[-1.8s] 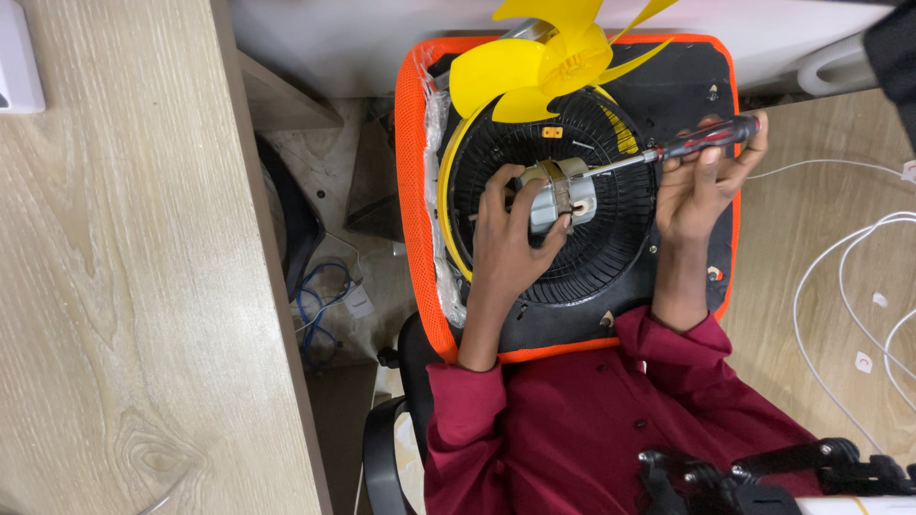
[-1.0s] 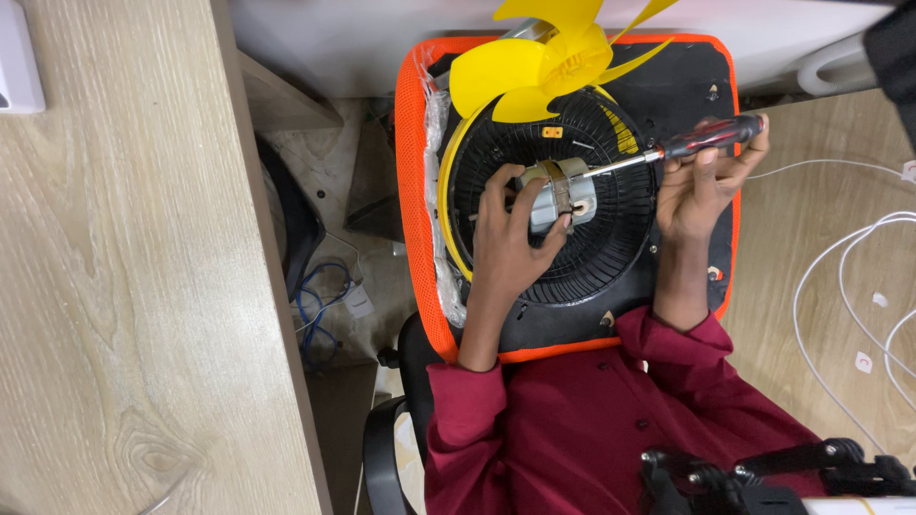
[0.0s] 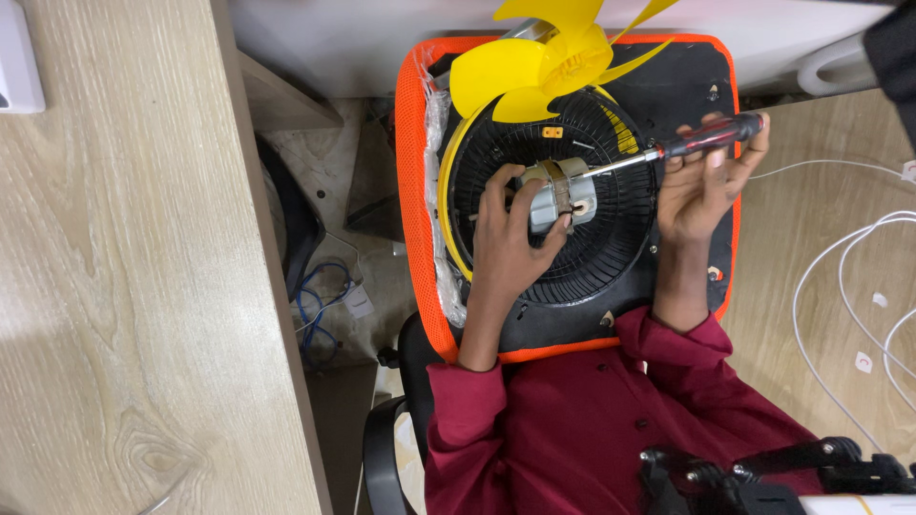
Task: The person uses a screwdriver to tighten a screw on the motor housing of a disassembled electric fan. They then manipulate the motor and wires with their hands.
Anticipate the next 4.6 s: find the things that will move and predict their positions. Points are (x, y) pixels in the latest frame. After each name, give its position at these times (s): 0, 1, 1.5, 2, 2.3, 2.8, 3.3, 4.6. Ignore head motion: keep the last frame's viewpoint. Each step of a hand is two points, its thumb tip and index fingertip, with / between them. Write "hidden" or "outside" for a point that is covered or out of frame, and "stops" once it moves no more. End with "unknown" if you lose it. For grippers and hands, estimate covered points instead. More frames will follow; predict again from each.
right hand: (712, 154)/(759, 121) (707, 146)/(754, 116) (701, 151)/(747, 123) (712, 144)/(754, 118) (710, 147)/(752, 121) stops

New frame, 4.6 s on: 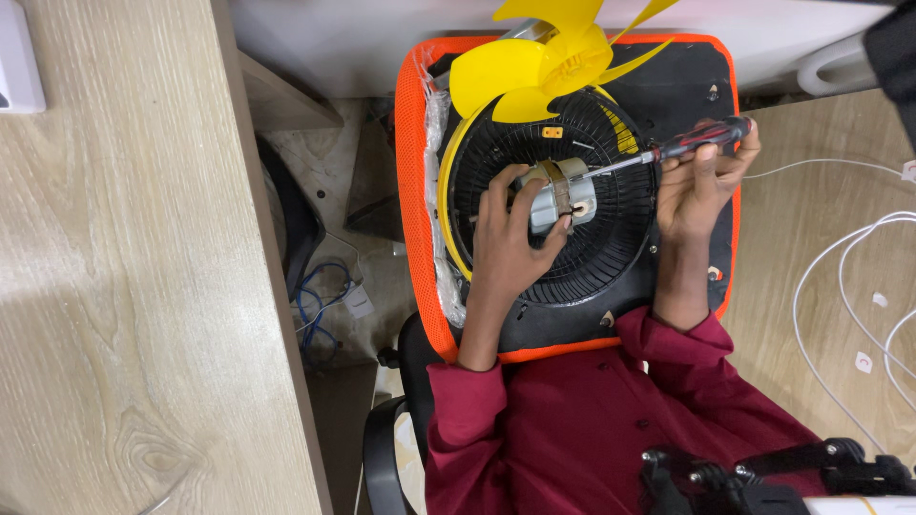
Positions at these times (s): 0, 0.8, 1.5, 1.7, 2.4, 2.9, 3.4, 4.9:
left hand: (566, 223)/(543, 179) (566, 223)/(542, 179) (562, 231)/(542, 186) (568, 234)/(553, 192) (565, 226)/(543, 188) (562, 219)/(539, 183) (567, 234)/(554, 196) (564, 228)/(548, 187)
right hand: (706, 146)/(746, 118) (702, 142)/(747, 107) (698, 142)/(753, 112) (706, 156)/(769, 122) (698, 152)/(761, 117) (700, 147)/(752, 120) (711, 153)/(746, 122) (692, 166)/(702, 141)

